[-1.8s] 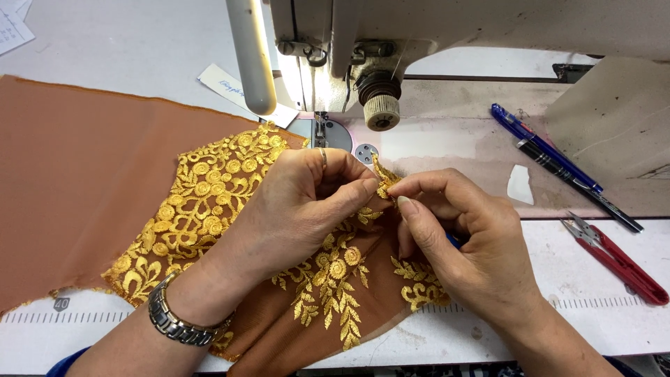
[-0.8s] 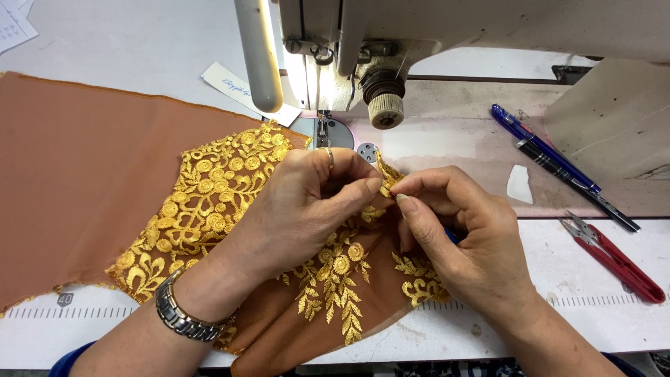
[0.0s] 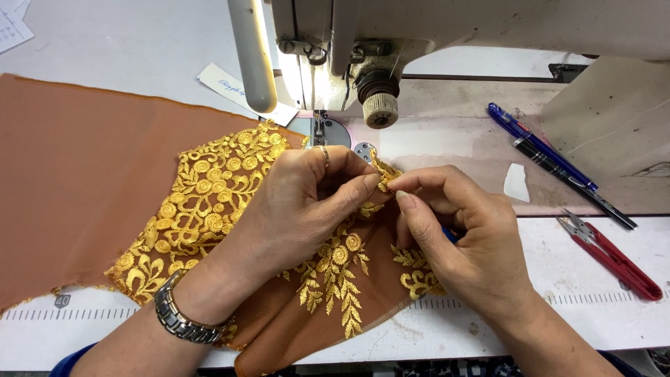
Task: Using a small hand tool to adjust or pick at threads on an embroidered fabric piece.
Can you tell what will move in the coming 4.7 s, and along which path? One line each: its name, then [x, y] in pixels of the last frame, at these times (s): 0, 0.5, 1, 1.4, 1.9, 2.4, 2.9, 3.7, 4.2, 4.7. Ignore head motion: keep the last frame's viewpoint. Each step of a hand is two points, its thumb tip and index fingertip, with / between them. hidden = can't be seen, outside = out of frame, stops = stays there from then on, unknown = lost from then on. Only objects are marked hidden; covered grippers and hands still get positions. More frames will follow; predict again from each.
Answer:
right hand: [403, 200]/[393, 188] [402, 201]/[392, 190] [405, 199]/[393, 187] [403, 200]/[391, 187] [401, 201]/[391, 189] [399, 203]/[392, 194] [401, 204]/[397, 196] [402, 204]/[400, 198] [400, 206]/[398, 201] [408, 197]/[398, 184]

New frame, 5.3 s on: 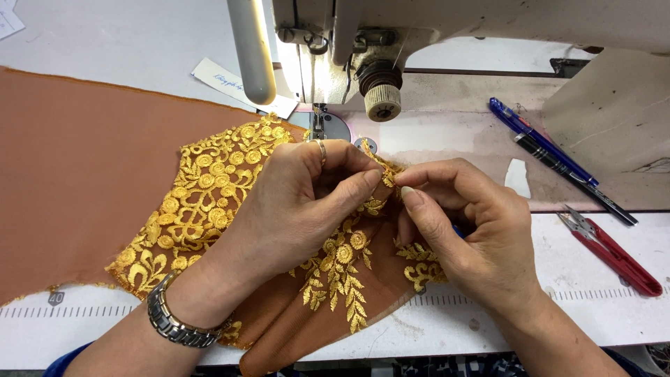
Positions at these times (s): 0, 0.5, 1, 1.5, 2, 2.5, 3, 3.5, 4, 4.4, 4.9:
blue-handled seam ripper: [456, 229] [456, 230] [456, 230] [454, 231] [453, 231] [451, 230] [455, 232] [453, 232] [455, 232] [444, 177] [461, 187]
right hand: [406, 195]/[399, 182] [407, 195]/[399, 183] [408, 195]/[397, 182] [406, 197]/[395, 185] [406, 198]/[395, 186] [403, 198]/[396, 188] [405, 198]/[398, 188] [405, 199]/[398, 188] [405, 197]/[398, 187] [447, 168]/[432, 174] [405, 190]/[413, 171]

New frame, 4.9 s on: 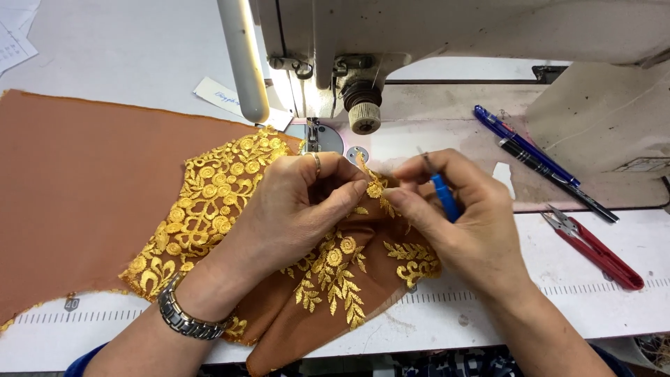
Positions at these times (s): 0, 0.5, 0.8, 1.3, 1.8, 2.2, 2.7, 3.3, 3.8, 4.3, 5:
brown fabric with gold embroidery: [222, 225] [222, 225] [200, 205] [171, 213] [174, 214] [171, 211] [170, 210] stops
blue-handled seam ripper: [442, 192] [425, 186] [376, 184] [352, 179] [374, 148] [369, 175] [362, 212] stops
left hand: [366, 180]/[361, 205] [377, 199]/[365, 203] [331, 187]/[332, 191] [300, 185]/[306, 189] [295, 173]/[299, 184] [290, 171]/[300, 182] [290, 167]/[302, 180] [290, 170]/[302, 182] [289, 168]/[299, 183] stops
right hand: [391, 196]/[398, 178] [389, 183]/[398, 191] [343, 185]/[354, 196] [319, 180]/[329, 191] [359, 147]/[344, 169] [325, 189]/[304, 181] [322, 188]/[310, 184] [321, 187]/[308, 181] [322, 184]/[307, 181] stops

